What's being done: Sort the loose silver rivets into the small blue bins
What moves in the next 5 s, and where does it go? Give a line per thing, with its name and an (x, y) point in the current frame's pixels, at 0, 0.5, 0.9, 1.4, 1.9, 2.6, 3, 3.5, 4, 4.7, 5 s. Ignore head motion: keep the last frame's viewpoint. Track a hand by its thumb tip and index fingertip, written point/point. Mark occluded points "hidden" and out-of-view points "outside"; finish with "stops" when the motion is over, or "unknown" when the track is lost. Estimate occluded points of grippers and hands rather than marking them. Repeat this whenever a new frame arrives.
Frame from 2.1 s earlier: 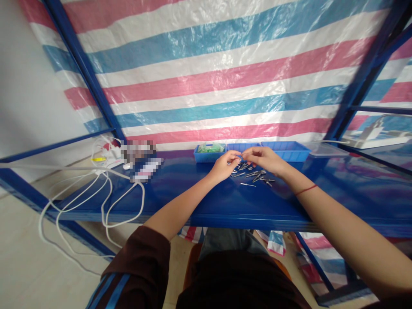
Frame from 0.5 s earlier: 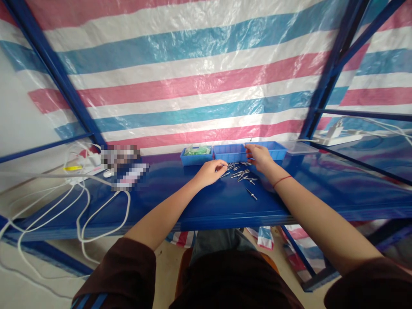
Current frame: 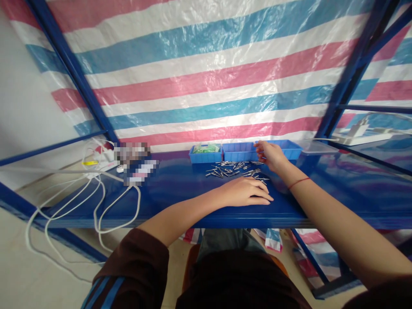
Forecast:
silver rivet: (254, 180) (244, 166) (235, 155) (232, 158) (233, 156) (257, 144) hidden hidden hidden hidden hidden
silver rivet: hidden hidden hidden hidden hidden hidden hidden (232, 156) (238, 150) (270, 140) hidden
left hand: (269, 204)/(274, 207) (241, 159)/(244, 158) (240, 158)/(241, 155) (238, 158)/(240, 160) (232, 155)/(231, 151) (237, 174)/(235, 174) (232, 162)/(231, 164) (233, 155)/(229, 152) (233, 155)/(231, 155) (240, 173)/(241, 173) (257, 189)/(262, 185)
right hand: (256, 142)/(255, 146) (236, 158)/(238, 164) (236, 153)/(236, 155) (234, 155)/(235, 156) (235, 158)/(234, 161) (254, 143)/(254, 149) (235, 158)/(242, 167) (232, 159)/(234, 166) (236, 153)/(237, 152) (271, 139)/(271, 144) (263, 141)/(262, 144)

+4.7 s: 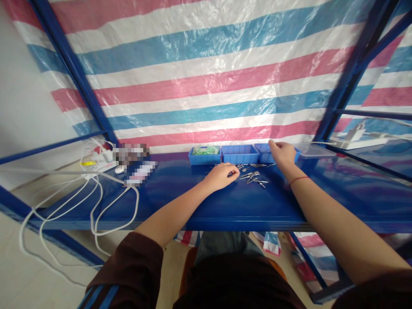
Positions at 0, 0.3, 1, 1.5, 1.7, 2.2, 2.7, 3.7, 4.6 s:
silver rivet: hidden hidden (236, 166) (235, 160) (235, 159) (235, 156) (237, 155) hidden hidden
left hand: (239, 175)/(240, 176) (255, 192)/(260, 188) (235, 170)/(237, 172) (233, 162)/(234, 161) (234, 160)/(232, 160) (233, 158)/(233, 156) (232, 160)/(233, 160) (234, 174)/(232, 176) (230, 156)/(231, 157)
right hand: (270, 142)/(269, 147) (262, 144)/(260, 147) (237, 164)/(236, 169) (235, 164)/(236, 167) (235, 161)/(236, 165) (235, 159)/(237, 162) (236, 155)/(239, 157) unknown

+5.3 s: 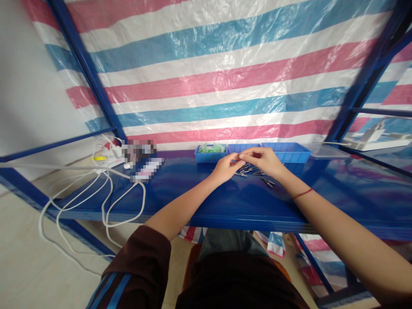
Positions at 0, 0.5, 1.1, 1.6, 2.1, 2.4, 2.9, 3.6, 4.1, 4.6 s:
silver rivet: (239, 157) (239, 156) (242, 156) (273, 140) hidden hidden hidden hidden hidden hidden
silver rivet: hidden hidden hidden hidden hidden hidden (241, 167) (240, 158) stops
left hand: (245, 163)/(243, 162) (242, 160)/(242, 160) (241, 156)/(236, 157) (239, 167)/(241, 162) (242, 173)/(241, 175) (241, 173)/(240, 174) (240, 172)/(241, 170) (238, 157)/(238, 158) (237, 153)/(237, 153) (236, 155)/(237, 157)
right hand: (240, 157)/(239, 158) (241, 158)/(238, 157) (242, 159)/(240, 162) (267, 141)/(266, 146) (251, 150)/(252, 159) (242, 160)/(248, 169) (243, 172)/(241, 173) (242, 159)/(240, 163) (240, 157)/(239, 160) (244, 154)/(246, 161)

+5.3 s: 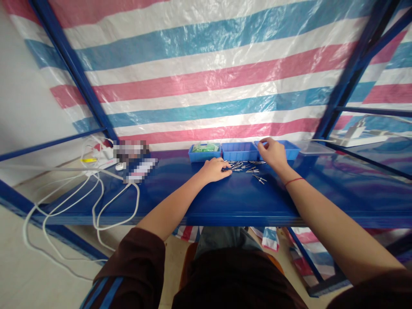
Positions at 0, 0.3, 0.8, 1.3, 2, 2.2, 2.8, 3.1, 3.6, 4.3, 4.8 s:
silver rivet: hidden hidden (233, 162) (232, 156) (234, 152) (244, 142) hidden hidden hidden hidden hidden
silver rivet: hidden hidden hidden hidden hidden hidden hidden hidden (232, 161) (233, 156) (232, 152)
left hand: (231, 172)/(231, 169) (233, 170)/(231, 172) (232, 161)/(232, 161) (230, 154)/(230, 155) (231, 156)/(231, 157) (232, 160)/(232, 156) (223, 172)/(225, 172) (227, 171)/(228, 172) (231, 166)/(231, 165) (231, 156)/(230, 156) (229, 154)/(230, 153)
right hand: (260, 144)/(259, 144) (243, 157)/(240, 159) (232, 165)/(234, 170) (232, 159)/(232, 165) (235, 152)/(233, 153) (245, 144)/(242, 145) (263, 144)/(262, 141) (252, 149)/(250, 147) (232, 163)/(232, 166) (232, 159)/(235, 164) (232, 155)/(234, 157)

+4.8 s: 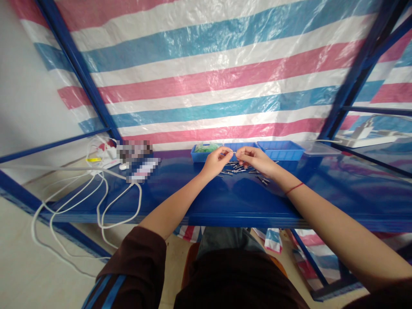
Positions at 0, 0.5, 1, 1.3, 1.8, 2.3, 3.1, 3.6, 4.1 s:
silver rivet: (235, 153) (248, 145) hidden hidden hidden hidden hidden hidden hidden
silver rivet: hidden hidden hidden hidden (236, 161) (236, 157) (238, 154) hidden hidden
left hand: (232, 155)/(232, 154) (234, 160)/(234, 156) (236, 173)/(236, 173) (234, 172)/(234, 172) (235, 162)/(232, 162) (236, 157)/(232, 156) (234, 156)/(235, 156) (229, 169)/(231, 169) (231, 171)/(233, 171)
right hand: (235, 155)/(237, 158) (248, 147)/(249, 151) (278, 144)/(281, 143) (267, 144)/(266, 143) (239, 164)/(238, 168) (237, 161)/(237, 163) (239, 153)/(240, 158) unknown

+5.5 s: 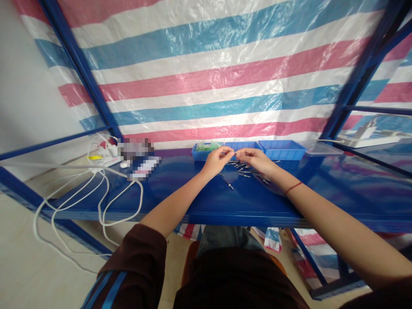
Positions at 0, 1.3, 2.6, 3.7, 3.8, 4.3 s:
silver rivet: (235, 153) (257, 145) hidden hidden hidden hidden
silver rivet: (228, 183) (228, 183) (234, 156) (254, 141) (265, 137) hidden
left hand: (233, 154)/(234, 153) (227, 177)/(230, 175) (234, 155)/(232, 155) (226, 163)/(230, 158) (222, 168)/(228, 165) (227, 169)/(226, 171)
right hand: (235, 156)/(235, 157) (258, 144)/(255, 149) (233, 158)/(235, 162) (254, 141)/(256, 144) (266, 138)/(269, 139) (248, 150)/(247, 151)

